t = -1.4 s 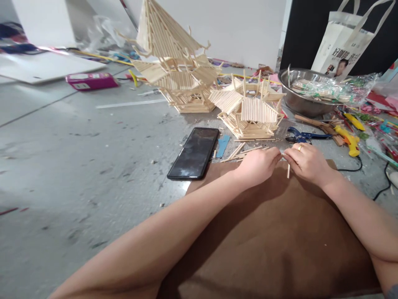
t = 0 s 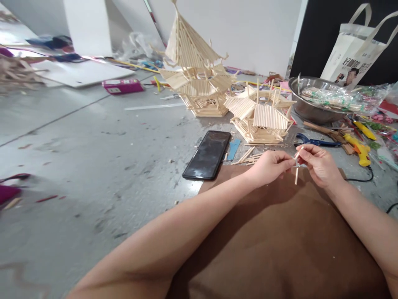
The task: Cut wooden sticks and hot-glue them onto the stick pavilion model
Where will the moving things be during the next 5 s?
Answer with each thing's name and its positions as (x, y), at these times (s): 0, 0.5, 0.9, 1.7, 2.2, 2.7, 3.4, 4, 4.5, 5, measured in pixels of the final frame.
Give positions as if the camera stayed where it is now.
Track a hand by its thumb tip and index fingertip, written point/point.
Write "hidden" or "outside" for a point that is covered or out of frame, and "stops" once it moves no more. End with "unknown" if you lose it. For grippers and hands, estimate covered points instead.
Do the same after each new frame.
yellow hot glue gun: (359, 149) (359, 149) (359, 149) (359, 149) (359, 149) (359, 149) (359, 149) (359, 149) (357, 145) (340, 135)
short wooden stick: (293, 160) (253, 126) (253, 125) (253, 123) (253, 124) (254, 124) (252, 121) (252, 122) (250, 118) (262, 125)
wooden stick offcut: (298, 154) (289, 161) (288, 162) (287, 162) (287, 163) (287, 163) (288, 162) (293, 159) stops
left hand: (296, 163)/(293, 171) (253, 126)/(251, 132) (255, 124)/(253, 131) (253, 124)/(252, 132) (252, 125)/(249, 132) (253, 124)/(249, 132) (251, 123)/(251, 130) (253, 123)/(249, 130) (251, 124)/(249, 133) (261, 130)/(261, 136)
right hand: (299, 151)/(298, 148) (292, 158)/(291, 159) (290, 161)/(289, 162) (290, 162)/(288, 163) (289, 163)/(287, 164) (289, 163)/(287, 165) (290, 162)/(288, 163) (301, 151)/(299, 153) (353, 148)/(368, 152) unknown

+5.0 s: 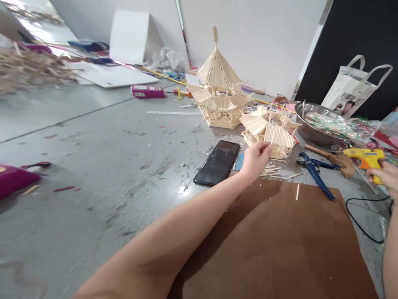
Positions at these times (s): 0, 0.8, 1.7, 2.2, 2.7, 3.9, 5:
yellow hot glue gun: (338, 158) (294, 127) (294, 139) (287, 133) (283, 132) (284, 130) (289, 128)
short wooden stick: (272, 142) (266, 147) (263, 145) (261, 145) stops
left hand: (270, 147)/(269, 152) (265, 153)/(264, 161) (262, 151)/(260, 157) (260, 152)/(259, 158) (261, 151)/(259, 158) stops

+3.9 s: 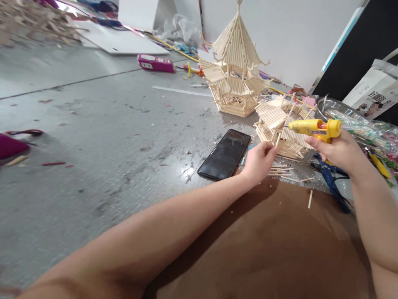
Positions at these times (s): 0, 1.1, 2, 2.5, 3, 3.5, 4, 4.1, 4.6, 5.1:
yellow hot glue gun: (317, 129) (323, 127) (320, 134) (320, 132) (321, 134) (325, 135) (337, 137) stops
short wooden stick: (278, 140) (278, 138) (279, 139) (279, 138) (279, 139) (281, 139) (281, 132) (281, 131) (282, 130) (282, 128)
left hand: (276, 149)/(274, 155) (277, 145)/(274, 153) (277, 146)/(274, 152) (277, 146)/(274, 152) (277, 146)/(274, 152) (278, 145)/(274, 153) (279, 139)/(274, 149) (278, 138)/(273, 149) (278, 136)/(274, 147) (278, 134)/(275, 145)
right hand: (306, 141)/(308, 139) (313, 137)/(313, 140) (310, 146)/(318, 155) (311, 145)/(319, 151) (310, 147)/(318, 154) (313, 148)/(317, 150) (325, 145)/(327, 150) (324, 145)/(327, 150) (325, 146)/(325, 150) (321, 147)/(325, 150)

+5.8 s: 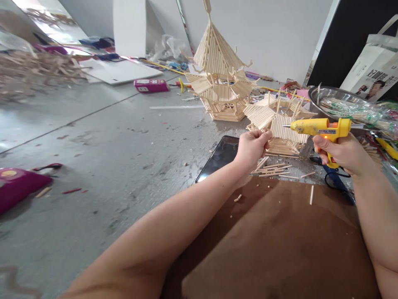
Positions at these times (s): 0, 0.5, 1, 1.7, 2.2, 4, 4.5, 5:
yellow hot glue gun: (323, 129) (311, 131) (304, 133) stops
right hand: (311, 139)/(316, 143) (303, 141)/(305, 147) (292, 142)/(303, 152) (292, 141)/(302, 150) (294, 142)/(304, 153) (291, 137)/(290, 138) (291, 137)/(292, 137) unknown

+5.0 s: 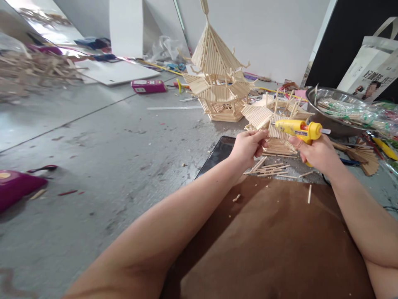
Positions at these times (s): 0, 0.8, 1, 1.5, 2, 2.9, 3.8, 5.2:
yellow hot glue gun: (301, 130) (302, 133) (303, 133) (302, 134) (331, 141) (373, 152) (370, 157) hidden
short wooden stick: (310, 194) (310, 194) (310, 194) (310, 194) (310, 194) (314, 188) (275, 143) (266, 132)
left hand: (267, 132)/(266, 139) (267, 132)/(266, 138) (267, 133)/(267, 139) (266, 134)/(267, 139) (268, 144)/(270, 150) (321, 197)/(307, 189) (275, 147)/(271, 159) (265, 141)/(264, 153)

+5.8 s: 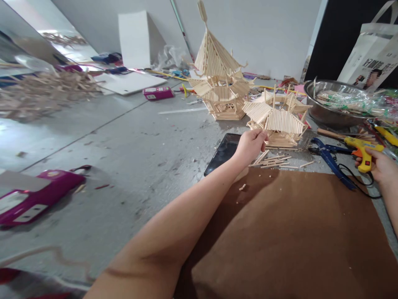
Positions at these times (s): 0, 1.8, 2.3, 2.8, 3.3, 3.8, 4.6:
yellow hot glue gun: (364, 149) (360, 149) (371, 149) (371, 149) (378, 152) stops
blue cutting pliers: (327, 154) (327, 154) (327, 154) (327, 154) (330, 153) (330, 154) (343, 142)
short wooden stick: (266, 124) (267, 123) (278, 132) (303, 162) (310, 185) (310, 184) (299, 147)
left hand: (266, 132)/(267, 143) (266, 131)/(267, 141) (275, 144)/(276, 154) (292, 171)/(283, 179) (300, 190)/(293, 193) (300, 188)/(292, 192) (294, 162)/(296, 169)
right hand: (365, 152)/(361, 149) (363, 150)/(361, 150) (372, 148)/(374, 148) (375, 145)/(395, 145) (330, 163)/(330, 158) (328, 160)/(333, 156) (339, 149)/(332, 155)

